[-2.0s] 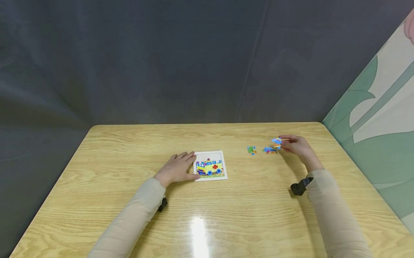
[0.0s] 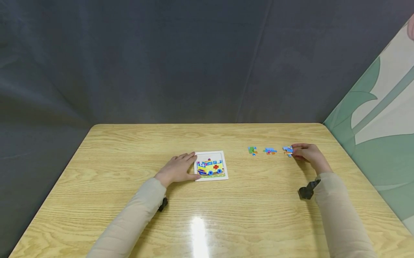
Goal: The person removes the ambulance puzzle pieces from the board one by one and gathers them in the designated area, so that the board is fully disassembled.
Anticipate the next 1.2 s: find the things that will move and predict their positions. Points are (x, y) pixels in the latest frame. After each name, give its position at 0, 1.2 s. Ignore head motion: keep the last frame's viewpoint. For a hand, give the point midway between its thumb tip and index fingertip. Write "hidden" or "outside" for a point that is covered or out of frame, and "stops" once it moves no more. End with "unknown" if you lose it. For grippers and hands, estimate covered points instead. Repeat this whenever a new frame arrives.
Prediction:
right hand: (296, 150) (267, 136)

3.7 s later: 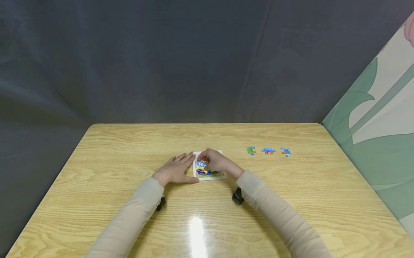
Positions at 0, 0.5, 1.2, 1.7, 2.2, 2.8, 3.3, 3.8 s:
ambulance windshield puzzle piece: (201, 164) (202, 164) (200, 164) (200, 164) (206, 159) (218, 157) (231, 156) (244, 155)
right hand: (206, 166) (207, 165) (204, 162) (205, 159) (214, 156) (226, 153) (239, 153) (252, 153)

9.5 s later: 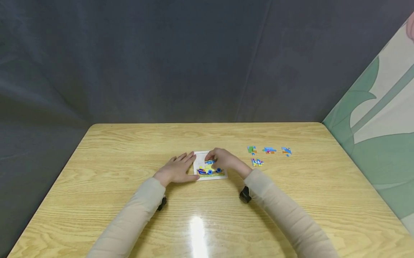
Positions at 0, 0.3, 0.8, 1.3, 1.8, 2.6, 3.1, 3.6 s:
yellow puzzle piece with red siren: (209, 164) (209, 164) (209, 164) (209, 163) (209, 163) (208, 164) (212, 159) (222, 155)
right hand: (214, 164) (214, 164) (214, 164) (214, 164) (214, 164) (214, 160) (217, 153) (229, 150)

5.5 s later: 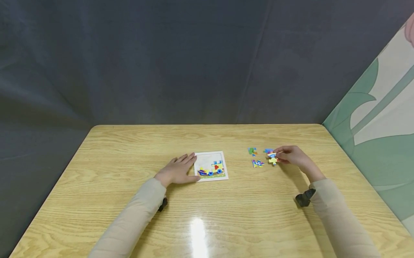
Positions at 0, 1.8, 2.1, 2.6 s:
right hand: (280, 153) (281, 163) (281, 163) unknown

